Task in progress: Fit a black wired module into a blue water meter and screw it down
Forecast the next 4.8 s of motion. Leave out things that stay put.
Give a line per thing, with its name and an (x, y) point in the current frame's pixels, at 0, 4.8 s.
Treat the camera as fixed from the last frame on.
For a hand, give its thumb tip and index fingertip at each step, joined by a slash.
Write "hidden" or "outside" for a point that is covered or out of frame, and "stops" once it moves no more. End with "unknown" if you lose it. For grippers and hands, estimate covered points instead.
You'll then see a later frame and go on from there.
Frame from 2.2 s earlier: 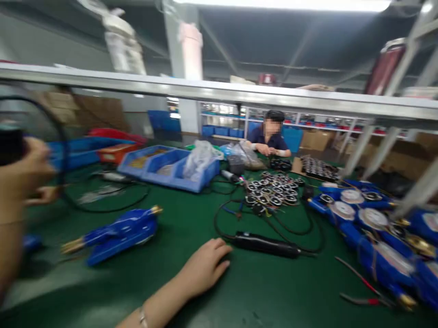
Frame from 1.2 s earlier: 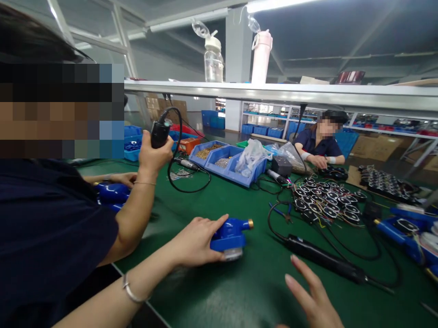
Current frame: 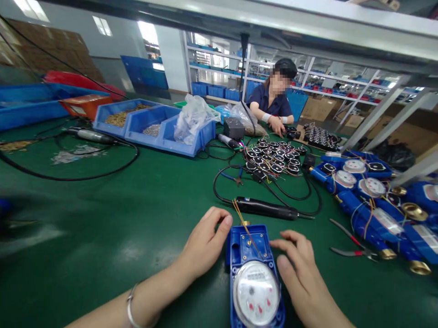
right hand: (278, 263)/(272, 251) (278, 180)/(279, 177)

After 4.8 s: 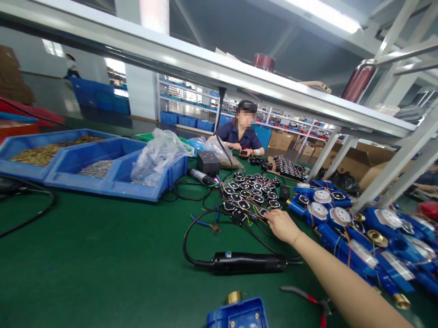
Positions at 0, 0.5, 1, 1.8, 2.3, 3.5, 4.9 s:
black wired module: (264, 213) (281, 213) (304, 263) (310, 291) (294, 282) outside outside
right hand: (266, 222)/(265, 217) (279, 214)/(282, 212) (314, 279)/(307, 258) (320, 310)/(315, 286) (300, 296)/(295, 276) outside outside

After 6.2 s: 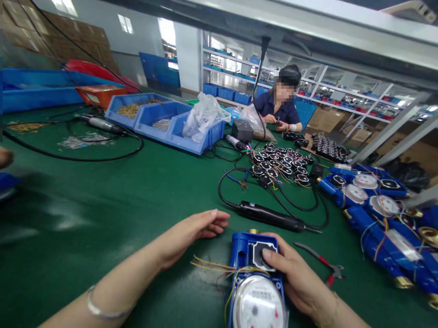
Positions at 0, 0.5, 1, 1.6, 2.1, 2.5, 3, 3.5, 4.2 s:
blue water meter: (255, 282) (256, 279) (256, 274) (254, 275) (254, 276) (256, 280) (259, 280) (259, 281) (256, 288)
left hand: (218, 216)/(228, 220) (255, 279)/(253, 241) (259, 277)/(253, 241) (256, 253)/(250, 244) (259, 254)/(249, 244) (263, 256)/(243, 231) (263, 261)/(244, 245) (260, 264)/(243, 248) (238, 289)/(256, 285)
right hand: (266, 253)/(261, 240) (266, 250)/(263, 242) (265, 247)/(262, 244) (264, 254)/(260, 242) (262, 255)/(262, 247) (264, 257)/(263, 245) (272, 229)/(277, 207) (267, 248)/(276, 229) (263, 250)/(272, 237)

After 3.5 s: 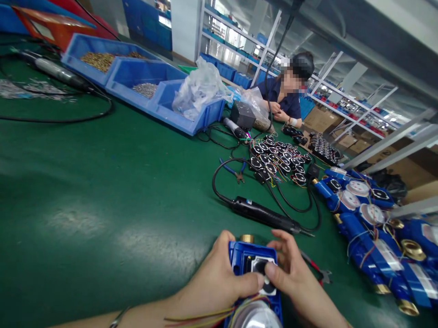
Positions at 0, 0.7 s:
blue water meter: (253, 293) (253, 309)
left hand: (260, 279)/(237, 254) (235, 314)/(255, 306)
right hand: (270, 260)/(274, 233) (267, 265)/(272, 244)

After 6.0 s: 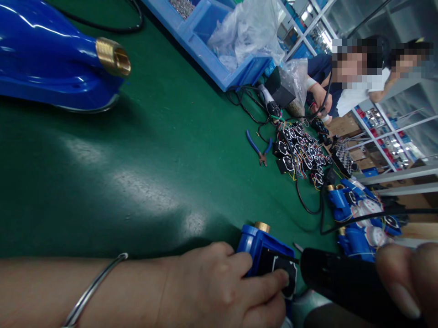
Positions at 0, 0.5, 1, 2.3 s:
blue water meter: (264, 269) (264, 270) (271, 306) (282, 319)
black wired module: (283, 276) (283, 277) (290, 268) (298, 267)
left hand: (271, 313)/(278, 306) (270, 313)/(277, 305) (265, 289)/(276, 290) (266, 284)/(291, 285)

